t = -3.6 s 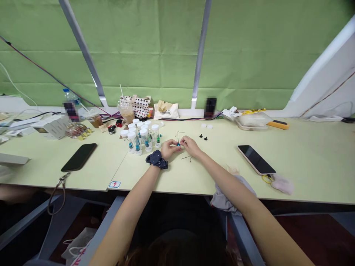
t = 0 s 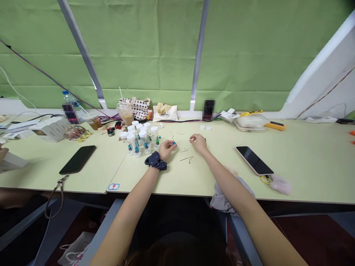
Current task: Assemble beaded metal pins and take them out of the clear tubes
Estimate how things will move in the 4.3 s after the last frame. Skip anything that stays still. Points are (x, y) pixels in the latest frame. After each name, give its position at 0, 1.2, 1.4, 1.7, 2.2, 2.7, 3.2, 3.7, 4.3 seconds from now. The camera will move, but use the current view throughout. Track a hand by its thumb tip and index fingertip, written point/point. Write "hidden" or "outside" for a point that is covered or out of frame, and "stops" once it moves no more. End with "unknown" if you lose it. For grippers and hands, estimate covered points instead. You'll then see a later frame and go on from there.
small black cone base: (205, 140) (180, 146) stops
right hand: (191, 141)/(191, 140) (180, 148)/(181, 147) (179, 148)/(180, 147) (179, 149)/(182, 147) (181, 147)/(181, 143) (181, 141)/(183, 142) (180, 145)/(180, 143) (181, 146)/(179, 143) (182, 142)/(182, 142)

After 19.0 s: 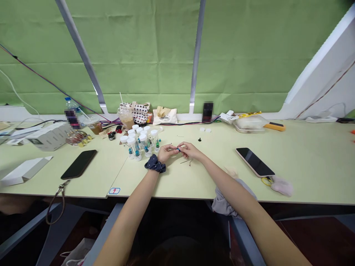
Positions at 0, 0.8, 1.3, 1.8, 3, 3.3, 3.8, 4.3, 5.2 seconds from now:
metal pin with blue beads: (179, 150) (179, 150) (179, 150) (179, 150) (178, 149) (180, 148) (187, 139) (189, 132) (200, 140)
small black cone base: hidden hidden hidden (181, 151) hidden hidden (186, 141) (189, 135) (198, 140)
left hand: (179, 152)/(177, 149) (179, 151)/(177, 149) (179, 151)/(177, 149) (179, 151)/(177, 149) (177, 149)/(176, 148) (178, 149)/(177, 147) (175, 136)/(176, 132) unknown
right hand: (178, 148)/(178, 148) (178, 147)/(178, 148) (178, 148)/(179, 148) (179, 147)/(180, 147) (179, 150)/(179, 149) (179, 150)/(179, 137) (186, 140)/(187, 129) (190, 131)/(193, 122) (206, 129)/(196, 132)

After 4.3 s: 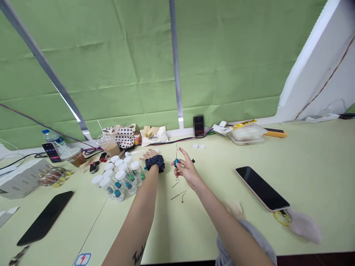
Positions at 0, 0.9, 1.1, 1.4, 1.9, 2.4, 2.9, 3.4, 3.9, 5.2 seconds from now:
metal pin with blue beads: (176, 161) (192, 168) (191, 169) (187, 178) (190, 170) (186, 169) (184, 172) (182, 171) (179, 171) (174, 177)
small black cone base: (176, 166) (189, 168) (191, 172) (187, 181) (192, 171) (189, 168) (187, 171) (185, 170) (182, 170) (177, 175)
clear tube with white cap: hidden (158, 178) (156, 178) (163, 174) (164, 176) (168, 178) (171, 182) (171, 181) (170, 181) (172, 178)
right hand: (176, 163)/(181, 147) (196, 154)/(186, 158) (191, 155)/(186, 165) (176, 168)/(180, 175) (194, 153)/(186, 164) (199, 153)/(184, 166) (200, 155)/(186, 168) (194, 154)/(182, 165) (187, 156)/(182, 164) (181, 162)/(187, 167)

